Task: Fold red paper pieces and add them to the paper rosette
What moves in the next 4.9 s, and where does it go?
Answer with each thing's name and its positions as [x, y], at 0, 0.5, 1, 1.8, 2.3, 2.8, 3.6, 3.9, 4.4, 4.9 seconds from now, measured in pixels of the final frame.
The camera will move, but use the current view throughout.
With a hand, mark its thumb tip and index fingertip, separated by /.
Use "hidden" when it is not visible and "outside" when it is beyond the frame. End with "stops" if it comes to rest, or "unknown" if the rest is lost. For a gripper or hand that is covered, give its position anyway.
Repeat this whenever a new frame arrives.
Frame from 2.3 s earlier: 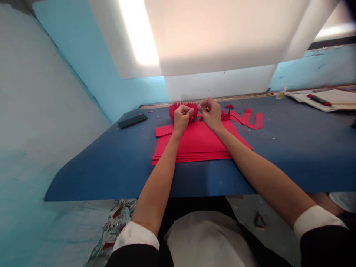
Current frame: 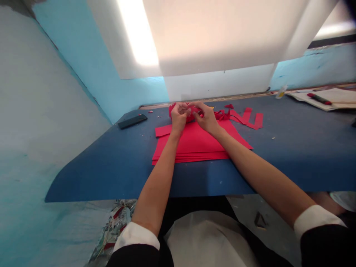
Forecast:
left hand: [193, 107]/[186, 108] [190, 104]/[183, 107] [195, 104]/[185, 105] [198, 106]/[192, 107] [194, 102]/[191, 110] [192, 102]/[189, 108] [194, 102]/[190, 107] [196, 103]/[188, 100] [196, 106]/[189, 109] [195, 109]/[191, 111]
right hand: [189, 111]/[188, 107] [190, 113]/[189, 112] [191, 109]/[199, 116] [192, 106]/[196, 107] [190, 104]/[196, 110] [189, 106]/[195, 110] [189, 107]/[196, 108] [190, 107]/[198, 105] [194, 105]/[200, 100] [192, 107]/[196, 108]

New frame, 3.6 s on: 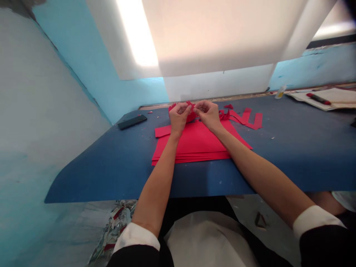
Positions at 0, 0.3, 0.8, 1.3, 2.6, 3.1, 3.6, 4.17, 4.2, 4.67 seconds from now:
small folded red paper piece: [191, 107] [192, 108] [194, 108] [194, 110] [194, 112] stops
left hand: [194, 103]/[189, 107] [195, 104]/[187, 100] [196, 106]/[189, 109] [195, 110]/[191, 112] [193, 113]/[190, 111] [193, 115]/[192, 116] [193, 114]/[191, 116] [198, 114]/[194, 118] stops
right hand: [189, 107]/[196, 108] [190, 107]/[197, 105] [194, 105]/[200, 100] [192, 107]/[196, 108] [192, 111]/[197, 114] [191, 111]/[196, 114] [189, 110]/[196, 114] [192, 105]/[201, 114] stops

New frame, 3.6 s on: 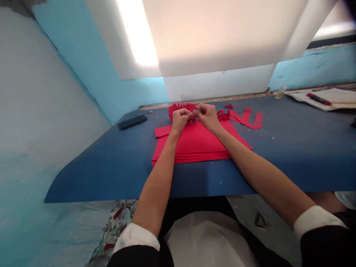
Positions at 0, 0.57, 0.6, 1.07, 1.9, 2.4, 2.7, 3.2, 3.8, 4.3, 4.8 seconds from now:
small folded red paper piece: [194, 112] [196, 113] [196, 113] [196, 112] [195, 108] [199, 107] [200, 111] [201, 117] hidden hidden hidden
red paper rectangle: [164, 131] [164, 131] [164, 131] [164, 131] [164, 131] [164, 131] [164, 131] [169, 131] [172, 131] [172, 130] [179, 117]
left hand: [193, 114]/[192, 116] [198, 114]/[194, 118] [197, 114]/[194, 117] [197, 114]/[195, 117] [195, 108]/[191, 115] [184, 113]/[187, 110] [181, 120]/[185, 116] [169, 132]/[169, 124] [173, 134]/[173, 128] [173, 131]/[172, 132] [180, 115]/[176, 110]
right hand: [189, 109]/[197, 114] [192, 105]/[201, 114] [192, 105]/[200, 114] [192, 104]/[201, 115] [193, 104]/[200, 113] [201, 107]/[201, 113] unknown

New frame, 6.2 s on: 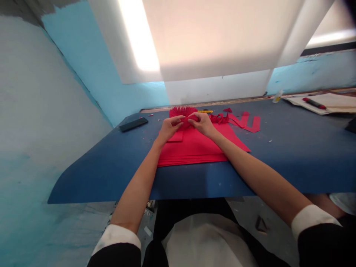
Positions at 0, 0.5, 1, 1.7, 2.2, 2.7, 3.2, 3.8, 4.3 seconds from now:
red paper rectangle: [185, 122] [186, 123] [186, 123] [187, 123] [187, 122] [185, 121] [185, 122] [183, 125] [181, 134]
left hand: [186, 123]/[186, 118] [185, 122]/[187, 121] [186, 123]/[186, 123] [187, 123]/[185, 125] [188, 122]/[182, 124] [182, 121]/[180, 123] [181, 122]/[180, 123] [188, 125]/[184, 127] [190, 130]/[185, 132]
right hand: [186, 120]/[188, 121] [188, 119]/[189, 120] [189, 118]/[189, 120] [190, 119]/[188, 116] [189, 116]/[191, 117] [186, 115]/[191, 117] [184, 117]/[195, 123] [182, 119]/[191, 127] [179, 125]/[191, 128]

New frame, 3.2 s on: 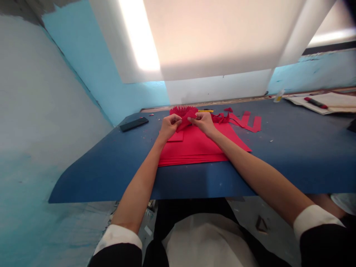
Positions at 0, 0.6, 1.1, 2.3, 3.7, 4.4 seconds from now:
red paper rectangle: [185, 122] [183, 125] [181, 134] [189, 116] stops
left hand: [181, 122]/[180, 123] [188, 125]/[184, 126] [190, 130]/[186, 132] [193, 129]/[184, 132] stops
right hand: [184, 117]/[195, 123] [182, 118]/[192, 127] [180, 125]/[191, 127] [194, 103]/[202, 114] [185, 116]/[192, 119] [205, 97]/[203, 110]

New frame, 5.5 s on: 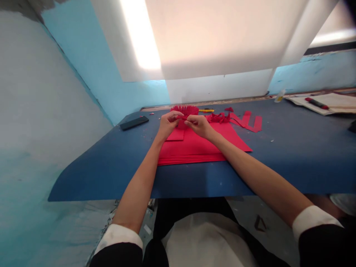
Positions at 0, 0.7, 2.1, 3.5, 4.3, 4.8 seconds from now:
left hand: [184, 118]/[183, 117] [182, 120]/[182, 121] [182, 122]/[183, 122] [186, 120]/[182, 122] [188, 119]/[180, 124] [189, 120]/[180, 126]
right hand: [182, 122]/[189, 127] [185, 120]/[189, 124] [185, 121]/[188, 119] [187, 119]/[191, 123] [186, 117]/[190, 120] [182, 117]/[194, 122]

